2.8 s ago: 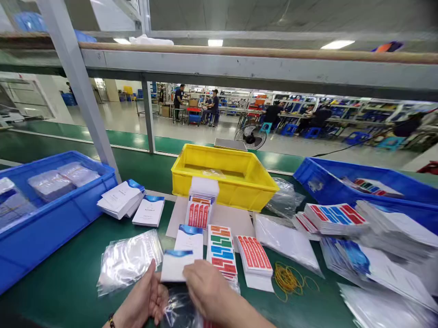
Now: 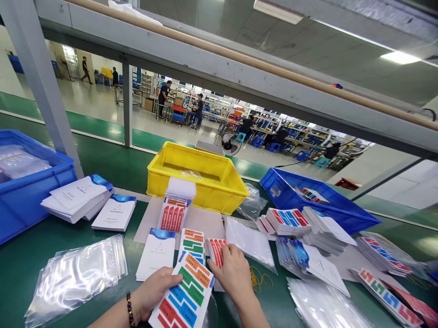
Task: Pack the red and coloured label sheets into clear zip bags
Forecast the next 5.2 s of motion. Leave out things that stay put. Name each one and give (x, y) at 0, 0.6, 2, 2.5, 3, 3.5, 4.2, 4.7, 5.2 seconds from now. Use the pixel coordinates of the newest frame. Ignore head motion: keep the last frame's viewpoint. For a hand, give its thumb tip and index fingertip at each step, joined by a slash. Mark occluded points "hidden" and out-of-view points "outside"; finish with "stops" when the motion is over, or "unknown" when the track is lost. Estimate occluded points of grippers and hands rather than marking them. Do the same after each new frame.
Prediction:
red label sheet: (217, 251) (219, 252) (187, 289) (189, 294) (187, 286) (202, 252) (199, 270) (180, 321) (187, 321)
clear zip bag: (211, 313) (211, 313) hidden hidden hidden (184, 313) (184, 320) (180, 315) (186, 316)
left hand: (188, 274)/(194, 285) (188, 276)/(193, 287) (185, 269)/(191, 278) (186, 272)/(191, 283) (188, 277)/(192, 282) (180, 294)/(184, 302) (182, 293)/(183, 300) (186, 277)/(184, 283) (185, 284)/(179, 288)
right hand: (215, 258)/(221, 254) (219, 260)/(225, 263) (200, 267)/(198, 257) (199, 273)/(200, 268) (200, 265)/(201, 256) (221, 245)/(222, 243) (211, 253)/(211, 252) (192, 296)/(189, 297) (196, 290)/(195, 290)

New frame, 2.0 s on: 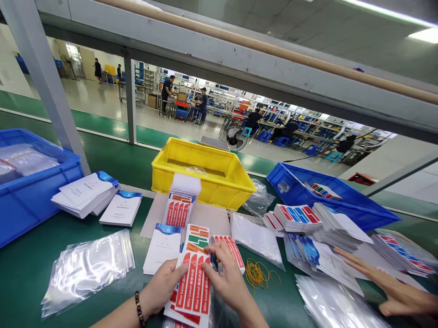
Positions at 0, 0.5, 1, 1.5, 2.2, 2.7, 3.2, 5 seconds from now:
red label sheet: (194, 285) (195, 290) (194, 282) (208, 248) (206, 267) (187, 317) (194, 316) hidden
clear zip bag: hidden hidden hidden hidden hidden hidden (94, 268) (178, 290)
left hand: (192, 264)/(197, 273) (192, 267)/(198, 278) (194, 272)/(198, 277) (187, 288)/(190, 296) (188, 288)/(190, 294) (192, 272)/(190, 278) (191, 278)/(185, 282) (169, 282)/(169, 293)
right hand: (207, 262)/(204, 253) (205, 269)/(207, 263) (206, 261)/(207, 252) (227, 241)/(228, 239) (217, 249)/(217, 248) (198, 291)/(196, 291) (203, 284)/(201, 284) (185, 282)/(178, 262)

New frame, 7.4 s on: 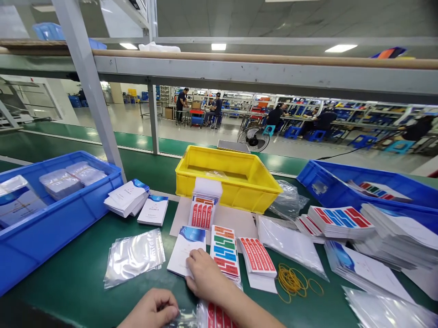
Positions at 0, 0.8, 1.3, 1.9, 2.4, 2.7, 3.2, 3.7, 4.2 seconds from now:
clear zip bag: (183, 319) hidden hidden (258, 291) stops
white and blue booklet: (186, 251) (202, 290) (236, 289) hidden hidden hidden hidden hidden hidden
multicoloured label sheet: (224, 251) (224, 252) (238, 231) (225, 280) (224, 279) (222, 278) hidden hidden hidden
red label sheet: (257, 255) (257, 255) (257, 255) (253, 248) (253, 246) (253, 248) (226, 263) (228, 276) (228, 278)
left hand: (181, 309)/(175, 321) (197, 294)/(208, 292) (233, 293)/(235, 291) (229, 259)/(231, 269) (228, 260)/(228, 270) (225, 254)/(227, 263) (223, 254)/(229, 261) (228, 265)/(231, 270) (232, 271)/(234, 276)
right hand: (189, 277)/(189, 270) (234, 235)/(232, 229) (259, 222)/(255, 228) (253, 244)/(253, 255) (255, 253)/(255, 260) (262, 252)/(253, 249) (216, 282)/(214, 285) (245, 253)/(243, 257) (242, 252)/(245, 254)

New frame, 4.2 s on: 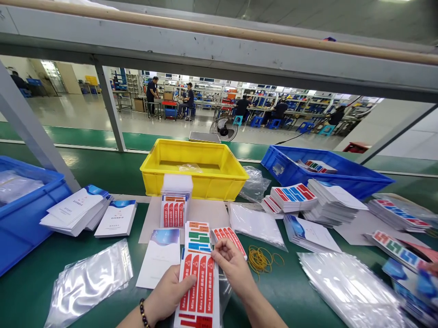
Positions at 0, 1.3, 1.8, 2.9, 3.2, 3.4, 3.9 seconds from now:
clear zip bag: (224, 296) (198, 314) (196, 316) (192, 301) (192, 304) (193, 309) (185, 312)
red label sheet: (198, 285) (207, 264) (202, 275) (192, 311) (192, 313) (193, 317) (184, 319)
left hand: (201, 277)/(205, 279) (197, 283)/(196, 291) (198, 284)/(198, 291) (196, 270)/(188, 276) (195, 273)/(190, 280) (196, 283)/(193, 288) (152, 256)/(155, 255)
right hand: (212, 251)/(215, 251) (219, 245)/(220, 244) (213, 254)/(212, 243) (203, 279)/(200, 273) (200, 277)/(202, 282) (199, 283)/(201, 289) outside/(177, 293)

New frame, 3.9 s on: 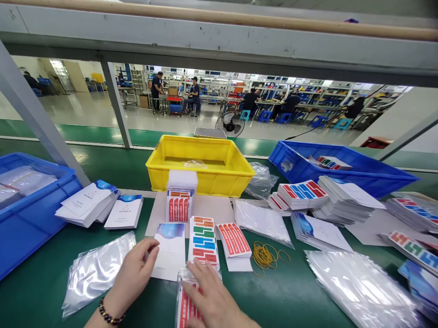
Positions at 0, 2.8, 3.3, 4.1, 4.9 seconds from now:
clear zip bag: (190, 301) (201, 283) (201, 283) hidden hidden
clear zip bag: (96, 272) outside outside hidden (227, 294)
white and blue booklet: (169, 249) (169, 249) (165, 247) (206, 293) (197, 276)
multicoloured label sheet: (204, 241) (204, 241) (204, 241) (203, 241) (218, 225)
left hand: (158, 248)/(161, 247) (137, 326)/outside (137, 301)/(145, 318) (201, 293)/(211, 297) (193, 253)/(204, 263)
right hand: (186, 320)/(182, 283) (164, 316)/(170, 320) (171, 275)/(164, 273) (209, 228)/(210, 224) (230, 214)/(223, 219)

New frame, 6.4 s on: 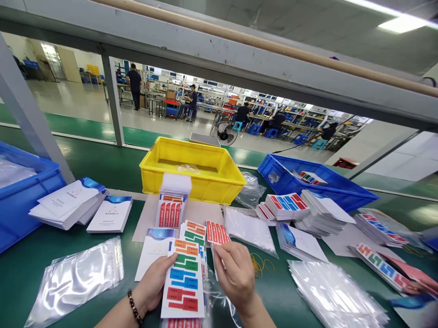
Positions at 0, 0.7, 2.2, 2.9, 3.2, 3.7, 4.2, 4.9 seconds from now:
clear zip bag: (222, 305) (222, 305) (187, 310) (188, 319) (188, 306) (188, 314) (188, 316) (186, 323)
red label sheet: (218, 235) (214, 238) (203, 249) (200, 262) (187, 311) (189, 319) (188, 321) outside
left hand: (181, 252)/(189, 259) (182, 253)/(186, 260) (188, 281)/(187, 293) (190, 286)/(188, 294) (190, 276)/(187, 283) (190, 274)/(182, 280) (191, 279)/(182, 284) (189, 289)/(187, 294)
right hand: (221, 251)/(214, 245) (217, 235)/(216, 242) (217, 242)/(215, 238) (210, 249)/(209, 247) (198, 268)/(196, 274) (198, 283)/(192, 274) (195, 279)/(195, 287) (192, 288)/(193, 296)

